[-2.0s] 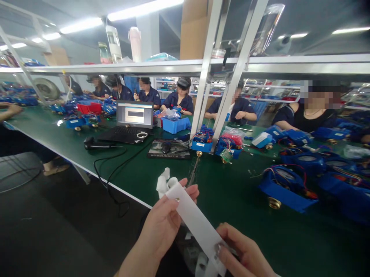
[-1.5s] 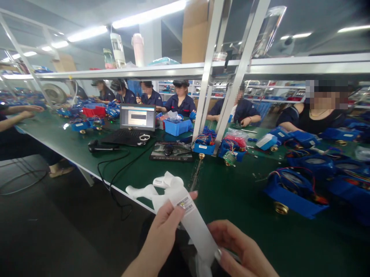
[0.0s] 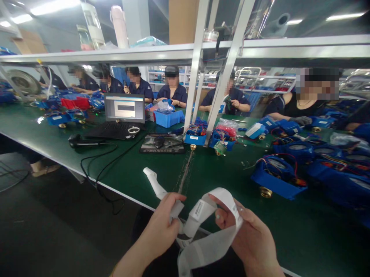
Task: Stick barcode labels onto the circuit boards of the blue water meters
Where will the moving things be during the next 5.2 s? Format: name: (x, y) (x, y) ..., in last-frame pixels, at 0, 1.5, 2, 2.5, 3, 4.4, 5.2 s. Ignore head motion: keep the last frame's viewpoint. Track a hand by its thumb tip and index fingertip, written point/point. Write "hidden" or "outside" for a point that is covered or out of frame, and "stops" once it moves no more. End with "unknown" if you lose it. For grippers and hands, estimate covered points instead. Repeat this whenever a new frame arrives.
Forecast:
white barcode label strip: (199, 212) (194, 205) (197, 210) (189, 198) (176, 199) (186, 203) (192, 205)
left hand: (172, 221)/(185, 200) (192, 220)/(191, 210) (199, 231)/(213, 220) (182, 204)/(180, 178) (167, 178)/(162, 171) (180, 189)/(169, 172) (186, 184)/(172, 166)
right hand: (238, 208)/(222, 197) (208, 206)/(201, 206) (203, 211)/(197, 197) (204, 227)/(199, 207) (203, 241)/(199, 227) (205, 226)/(193, 215) unknown

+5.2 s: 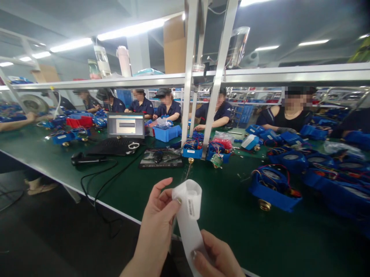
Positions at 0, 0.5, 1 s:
white barcode label strip: (188, 219) (183, 218) (198, 224)
left hand: (182, 198)/(169, 181) (177, 190)/(165, 175) (195, 205)/(188, 190)

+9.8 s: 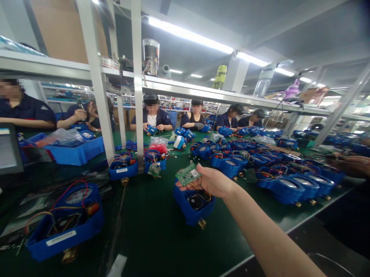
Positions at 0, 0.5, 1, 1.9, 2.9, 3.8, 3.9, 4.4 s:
green wired circuit board: (187, 175) (177, 217) (176, 209) stops
right hand: (192, 164)/(180, 176) (164, 248)/(155, 222) unknown

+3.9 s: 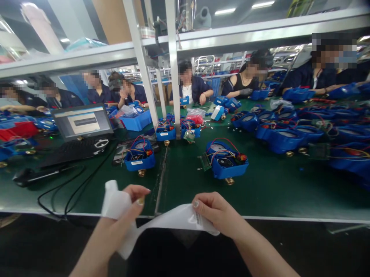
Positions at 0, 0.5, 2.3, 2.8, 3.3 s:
white barcode label strip: (153, 222) (167, 229) (123, 241) (132, 210) (164, 220)
right hand: (189, 203)/(199, 218) (189, 227)/(179, 222) (180, 260)/(171, 219) (179, 260)/(181, 236) (181, 181)/(180, 187)

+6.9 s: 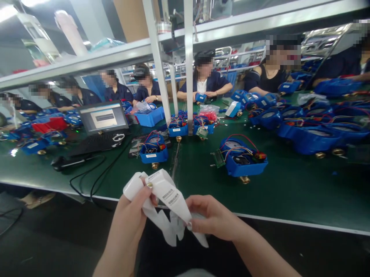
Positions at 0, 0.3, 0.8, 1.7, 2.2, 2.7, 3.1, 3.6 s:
white barcode label strip: (168, 196) (165, 195) (163, 182) (176, 210) (175, 205) (178, 208) (178, 208) (191, 211)
left hand: (153, 185)/(151, 187) (148, 182)/(145, 184) (144, 182)/(141, 183) (183, 194)/(182, 194) (175, 194)/(172, 186) (173, 188)/(170, 185) (172, 186)/(169, 186) (188, 224)/(190, 214)
right hand: (187, 229)/(181, 217) (190, 235)/(182, 220) (192, 220)/(197, 215) (187, 174)/(183, 190) (182, 212)/(189, 212) (188, 213)/(184, 212) (188, 211)/(184, 201) (193, 170)/(195, 165)

